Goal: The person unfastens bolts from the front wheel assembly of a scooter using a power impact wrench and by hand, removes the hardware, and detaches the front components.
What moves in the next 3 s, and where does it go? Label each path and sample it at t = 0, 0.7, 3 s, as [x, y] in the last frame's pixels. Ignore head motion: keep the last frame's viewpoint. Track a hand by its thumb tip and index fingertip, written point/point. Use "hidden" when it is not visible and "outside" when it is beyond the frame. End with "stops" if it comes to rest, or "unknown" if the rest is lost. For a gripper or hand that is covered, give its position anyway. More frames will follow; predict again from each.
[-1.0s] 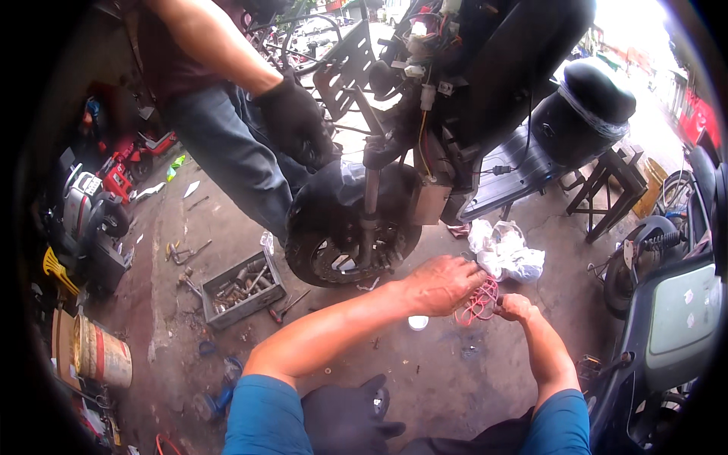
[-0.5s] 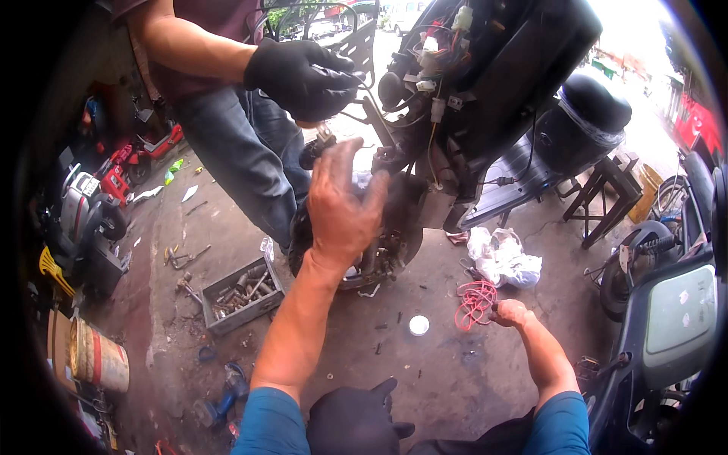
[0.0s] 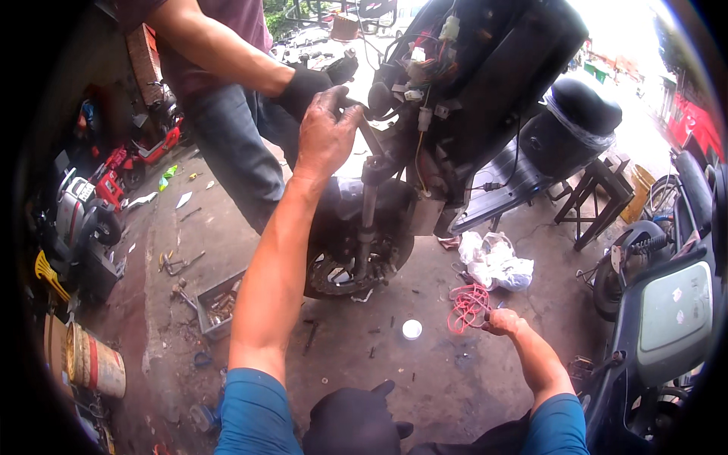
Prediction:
black scooter: [464, 136] [458, 142] [495, 151]
left hand: [359, 107]/[347, 90] [366, 181]/[359, 163] [323, 311]/[319, 304]
right hand: [483, 327]/[490, 323] [481, 334]/[487, 329] [587, 45]/[579, 24]

